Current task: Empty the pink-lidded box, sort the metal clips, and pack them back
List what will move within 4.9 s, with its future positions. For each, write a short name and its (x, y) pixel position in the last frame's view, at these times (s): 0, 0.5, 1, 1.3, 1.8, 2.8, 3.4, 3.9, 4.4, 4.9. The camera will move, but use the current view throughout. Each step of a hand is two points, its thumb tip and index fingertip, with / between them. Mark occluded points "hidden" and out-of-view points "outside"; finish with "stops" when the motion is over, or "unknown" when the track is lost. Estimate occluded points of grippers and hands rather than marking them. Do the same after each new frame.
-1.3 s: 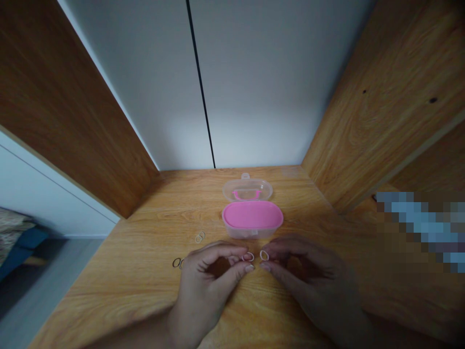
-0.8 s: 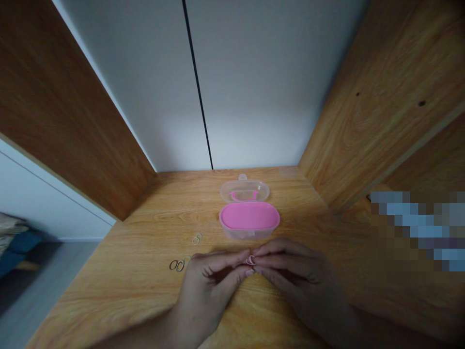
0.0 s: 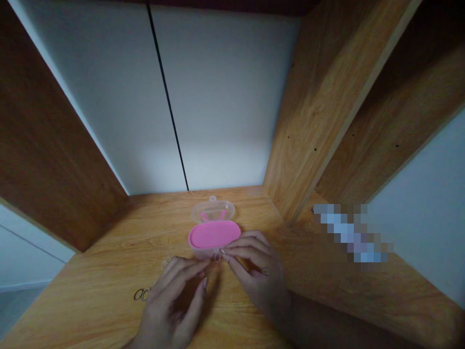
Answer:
small pink ring clip: (217, 257) hidden hidden hidden (211, 287) hidden (208, 287) (206, 281) (203, 275) (198, 265)
small pink ring clip: (222, 253) (232, 241) (238, 239) (231, 250) (213, 291) (209, 287) (210, 291) (215, 279) hidden hidden
left hand: (203, 282)/(212, 264) (201, 264)/(204, 239) (197, 296)/(203, 289) (199, 290)/(203, 297) (217, 291)/(214, 299) (217, 295)/(220, 295) (214, 289)/(207, 287) (206, 286)/(206, 282) (202, 277)/(203, 278) (196, 267)/(199, 265)
right hand: (228, 253)/(224, 256) (236, 243)/(230, 242) (245, 243)/(239, 242) (240, 252)/(234, 255) (220, 291)/(213, 296) (217, 287)/(211, 291) (214, 293)/(210, 298) (220, 281)/(217, 280) (220, 297)/(215, 300) (216, 300)/(209, 296)

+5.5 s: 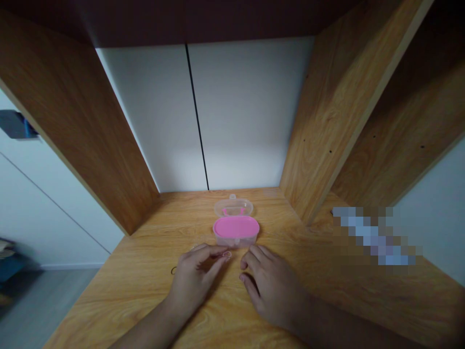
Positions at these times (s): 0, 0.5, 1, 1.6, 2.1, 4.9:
clear plastic box with pink insert and hinged lid: (236, 229) (236, 229) (236, 229) (236, 229) (236, 229) (210, 238)
small pink ring clip: (227, 254) (230, 258) (234, 263) (236, 257) (241, 222) (232, 227)
small pink ring clip: hidden (239, 259) (236, 263) (238, 257) (242, 222) (232, 227)
left hand: (226, 257)/(229, 254) (230, 262)/(232, 254) (233, 268)/(238, 262) (228, 264)/(237, 258) (224, 251)/(226, 229) (200, 254)/(190, 231)
right hand: (247, 275)/(244, 273) (240, 258)/(240, 258) (236, 265)/(231, 266) (243, 259)/(238, 260) (245, 222)/(242, 224) unknown

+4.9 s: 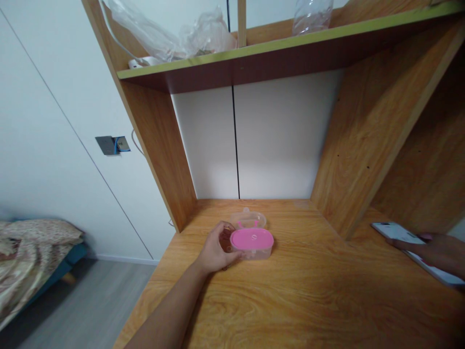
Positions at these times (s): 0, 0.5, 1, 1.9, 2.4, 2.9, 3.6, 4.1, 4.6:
clear plastic box with pink insert and hinged lid: (252, 241) (252, 240) (257, 237) (269, 236) stops
small yellow ring clip: hidden hidden hidden hidden hidden hidden (227, 267) (229, 266) (252, 260)
left hand: (245, 254)/(235, 233) (244, 254)/(235, 234) (249, 250)/(240, 234) (229, 242)/(225, 248) (231, 250)/(229, 252) (239, 256)/(237, 259) (229, 266)/(227, 269) (231, 265)/(228, 268) (255, 261)/(245, 259)

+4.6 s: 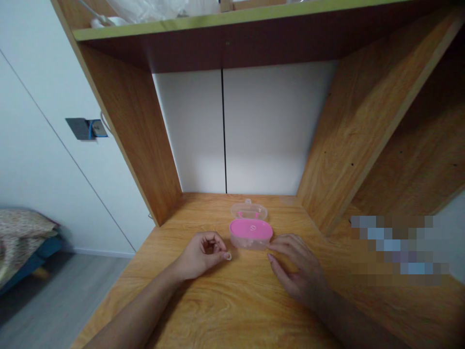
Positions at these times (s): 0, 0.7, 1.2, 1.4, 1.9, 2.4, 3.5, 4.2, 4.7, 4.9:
small yellow ring clip: (229, 256) (253, 269) (252, 269) (252, 268) (272, 247) (273, 237) (273, 233) stops
left hand: (233, 256)/(224, 254) (255, 272)/(245, 270) (253, 271)/(247, 271) (253, 274)/(248, 271) (240, 257)/(243, 257) (235, 254)/(240, 229) (220, 246)/(227, 240) (201, 269)/(201, 254) (209, 264)/(205, 263) (212, 266)/(208, 261)
right hand: (272, 255)/(267, 249) (256, 273)/(251, 267) (256, 273)/(249, 269) (255, 272)/(251, 268) (272, 249)/(274, 249) (274, 238)/(274, 237) (285, 305)/(272, 299) (259, 323)/(252, 336) (244, 299)/(229, 292) (243, 295)/(229, 291)

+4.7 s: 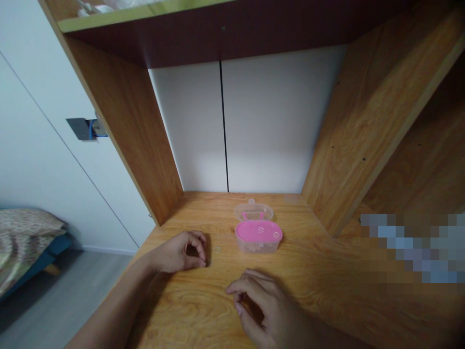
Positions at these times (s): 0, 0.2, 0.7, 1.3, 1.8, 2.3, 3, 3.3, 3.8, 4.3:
small black ring clip: (204, 265) (207, 265) (218, 258) (239, 267) (237, 262) (237, 261) (239, 266) stops
small black ring clip: (206, 264) (208, 265) (219, 258) (241, 267) (243, 263) (246, 263) (240, 266) stops
left hand: (209, 267)/(205, 265) (211, 268)/(208, 262) (222, 260)/(218, 259) (242, 272)/(238, 271) (238, 267)/(233, 262) (236, 264)/(232, 260) (239, 274)/(235, 266) (240, 276)/(240, 266) (238, 270)/(239, 266) (238, 276)/(240, 262)
right hand: (244, 306)/(228, 298) (243, 302)/(228, 297) (244, 293)/(234, 288) (242, 269)/(239, 267) (245, 266)/(245, 266) (247, 267)/(247, 266) (242, 272)/(235, 264) (243, 273)/(239, 272) (243, 273)/(240, 267) (246, 272)/(244, 273)

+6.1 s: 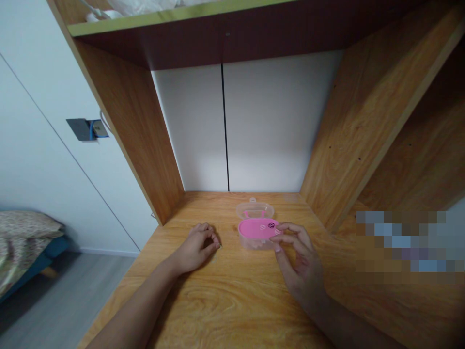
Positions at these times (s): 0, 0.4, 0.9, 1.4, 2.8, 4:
small pale blue ring clip: hidden (215, 254) (220, 251) (246, 264) (248, 260) (247, 257)
left hand: (219, 244)/(217, 248) (215, 258)/(213, 258) (223, 248)/(221, 252) (248, 262)/(238, 259) (248, 265)/(249, 260) (243, 260)/(249, 259)
right hand: (277, 244)/(272, 243) (275, 247)/(270, 245) (272, 253)/(265, 252) (248, 271)/(245, 264) (251, 263)/(246, 262) (250, 261)/(243, 257)

